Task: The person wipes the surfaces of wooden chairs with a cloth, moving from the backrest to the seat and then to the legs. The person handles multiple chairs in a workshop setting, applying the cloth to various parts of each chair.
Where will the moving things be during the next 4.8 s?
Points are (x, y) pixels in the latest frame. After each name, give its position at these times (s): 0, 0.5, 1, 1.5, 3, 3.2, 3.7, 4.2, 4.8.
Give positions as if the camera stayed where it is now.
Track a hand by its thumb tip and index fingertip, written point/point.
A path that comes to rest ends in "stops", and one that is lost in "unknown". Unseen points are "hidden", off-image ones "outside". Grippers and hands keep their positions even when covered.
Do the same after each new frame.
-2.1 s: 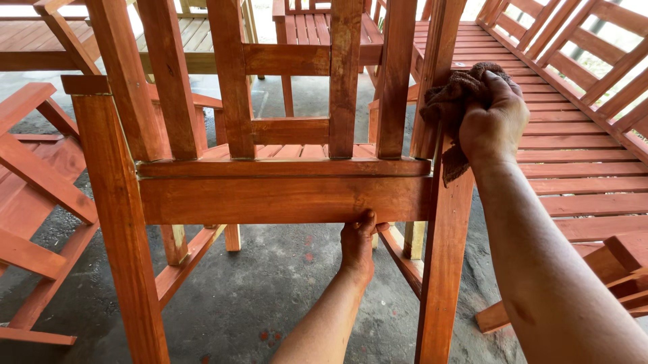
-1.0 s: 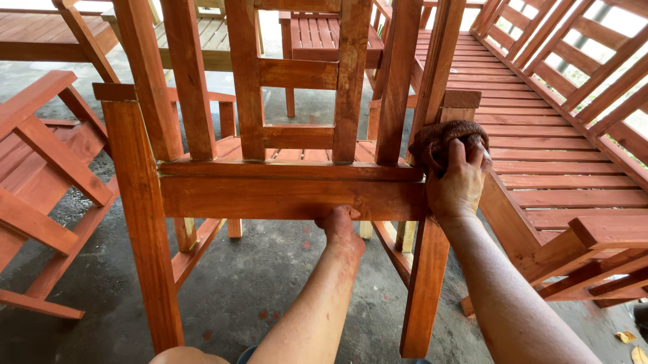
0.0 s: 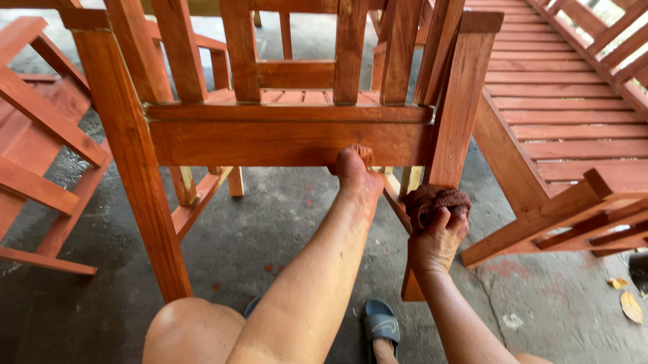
reddish-brown cloth: (433, 205) (419, 264) (388, 284) (409, 130) (393, 114) (394, 110) stops
partly red-stained wooden armchair: (294, 109) (295, 106) (292, 105) (290, 110) (286, 90) stops
left hand: (361, 144)/(354, 144) (359, 140)/(354, 141) (348, 147)/(346, 149) (334, 156)/(333, 160) (281, 169)/(259, 175) (278, 144)/(251, 149) (280, 157)/(251, 150) (309, 168)/(279, 150) (268, 183)/(239, 167)
right hand: (414, 220)/(440, 207) (403, 263)/(430, 261) (387, 273)/(407, 271) (396, 146)/(422, 128) (375, 135)/(398, 109) (371, 129)/(400, 106) (378, 132)/(408, 111) (376, 125)/(404, 104) (375, 135)/(408, 104)

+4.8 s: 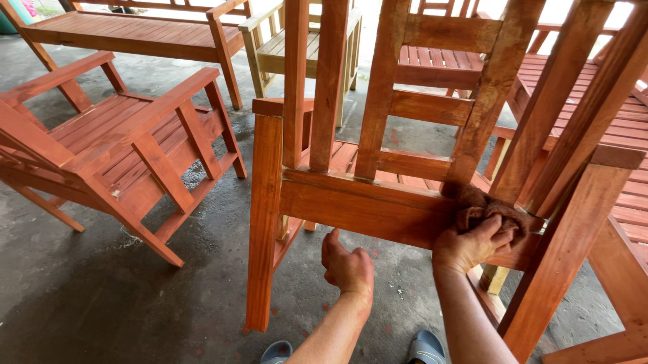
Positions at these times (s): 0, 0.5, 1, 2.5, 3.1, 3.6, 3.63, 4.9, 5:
reddish-brown cloth: (488, 214) (314, 195) (373, 206) (352, 207) (377, 192) (306, 205) (305, 203) (461, 147) (472, 129)
left hand: (357, 251)/(335, 231) (286, 233)/(267, 210) (324, 228)/(305, 201) (351, 222)/(329, 201) (405, 206)/(359, 167) (320, 204)/(280, 196) (322, 203)/(284, 194) (473, 174)/(475, 134) (487, 151)/(488, 107)
right hand: (460, 229)/(500, 210) (306, 217)/(309, 192) (365, 232)/(364, 205) (353, 212)/(357, 192) (402, 175)/(379, 175) (472, 181)/(462, 181) (470, 181)/(460, 182) (548, 165)/(534, 162) (549, 161)/(535, 158)

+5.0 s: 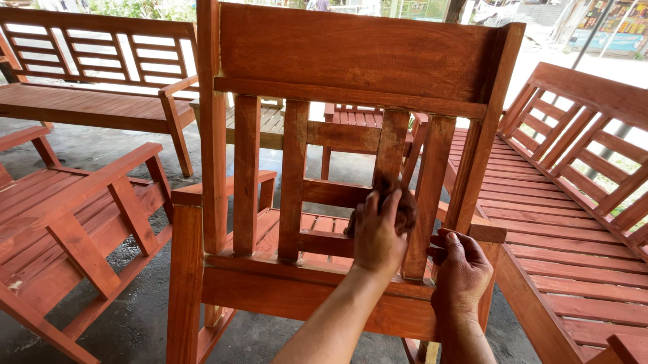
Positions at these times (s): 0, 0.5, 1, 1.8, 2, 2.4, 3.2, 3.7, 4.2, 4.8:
reddish-brown cloth: (387, 206) (365, 218) (369, 177) (370, 286) (358, 328) (334, 323) (261, 277) (268, 241) (360, 271) (315, 263)
left hand: (402, 226)/(396, 188) (375, 240)/(371, 205) (381, 195)/(374, 154) (385, 300)/(378, 274) (386, 341)/(372, 318) (352, 330)/(348, 312) (273, 274)/(241, 261) (280, 236)/(248, 231) (379, 275)/(346, 257) (328, 261)/(317, 256)
right hand: (452, 234)/(441, 231) (446, 229)/(435, 227) (418, 201)/(408, 199) (406, 288)/(401, 286) (402, 320)/(401, 304) (362, 325)/(366, 327) (341, 317)/(344, 319) (384, 335)/(388, 338) (393, 279)/(393, 281) (360, 306)/(363, 309)

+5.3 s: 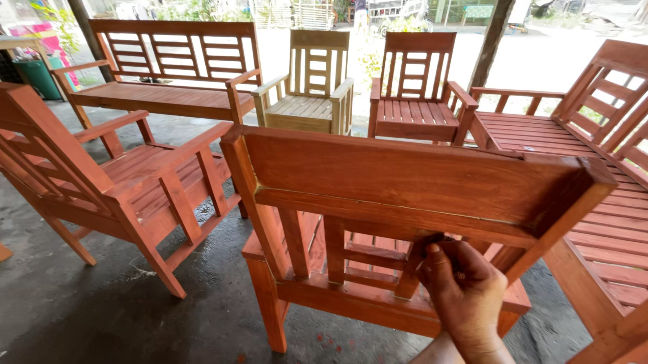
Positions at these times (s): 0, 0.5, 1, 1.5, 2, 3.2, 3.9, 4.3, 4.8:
reddish-brown cloth: (430, 246) (316, 249) (230, 187) (232, 101) (254, 74) (358, 42) (446, 53) (498, 62) (464, 81)
left hand: (418, 244)/(387, 231) (323, 244)/(296, 242) (228, 177)/(193, 161) (238, 94)/(218, 76) (261, 64)/(252, 64) (365, 31)/(371, 34) (459, 45)/(471, 51) (519, 52)/(526, 70) (483, 70)/(482, 96)
right hand: (431, 249)/(429, 250) (366, 192)/(366, 199) (290, 118)/(291, 120) (250, 52)/(264, 50) (258, 44)/(281, 45) (363, 26)/(381, 30) (450, 32)/(466, 39) (497, 38)/(513, 46) (462, 56)/(464, 67)

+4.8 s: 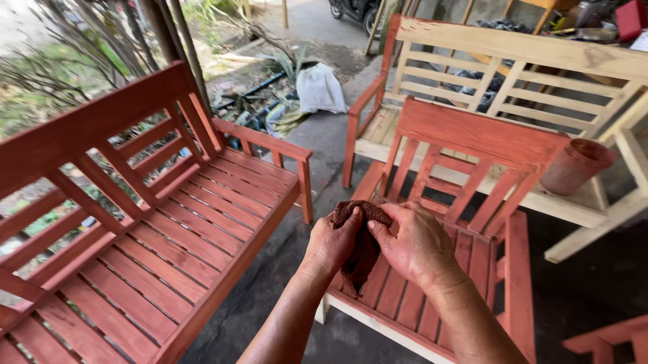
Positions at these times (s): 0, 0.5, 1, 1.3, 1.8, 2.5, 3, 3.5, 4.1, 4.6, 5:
reddish-brown cloth: (359, 238) (387, 256) (396, 257) (395, 267) (376, 293) (384, 318) (386, 314) (403, 270) (408, 235) (411, 225) (425, 212)
partly red-stained wooden armchair: (440, 238) (440, 238) (440, 238) (440, 238) (440, 238) (440, 238) (440, 238) (409, 265) (431, 248) (433, 243) (425, 231)
left hand: (358, 210)/(357, 215) (390, 228)/(387, 234) (392, 235)/(398, 243) (390, 250)/(396, 255) (372, 286)/(380, 281) (389, 333)/(388, 315) (393, 325)/(389, 307) (410, 280)/(405, 261) (414, 242)/(404, 226) (418, 233)/(408, 217) (437, 222)/(425, 205)
right hand: (372, 225)/(379, 213) (398, 244)/(410, 230) (416, 249)/(430, 229) (418, 256)/(433, 238) (408, 288)/(422, 273) (413, 308)/(428, 294) (418, 310)/(434, 296) (422, 290)/(429, 277) (424, 252)/(423, 246) (429, 239)/(446, 223) (439, 222)/(465, 211)

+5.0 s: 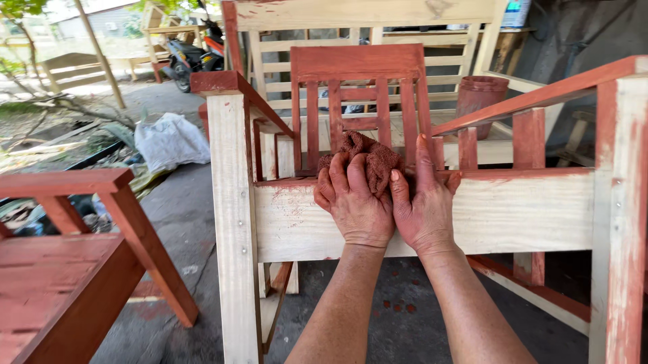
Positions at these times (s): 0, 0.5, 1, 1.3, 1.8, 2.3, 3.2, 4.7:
reddish-brown cloth: (367, 165) (367, 140) (357, 138) (345, 138) (301, 173) (243, 192) (245, 195) (252, 164)
partly red-stained wooden armchair: (385, 187) (385, 176) (387, 170) (380, 168) (370, 168) stops
left hand: (392, 172)/(360, 154) (390, 149)/(366, 130) (377, 148)/(353, 126) (360, 146)/(335, 129) (286, 165)/(271, 156) (263, 203)/(233, 173) (272, 219)/(250, 180) (265, 166)/(226, 131)
right hand: (394, 172)/(423, 133) (395, 145)/(418, 114) (381, 135)/(418, 96) (358, 137)/(390, 103) (314, 149)/(342, 110) (306, 154)/(322, 125) (320, 170)/(325, 157) (321, 176)/(322, 168)

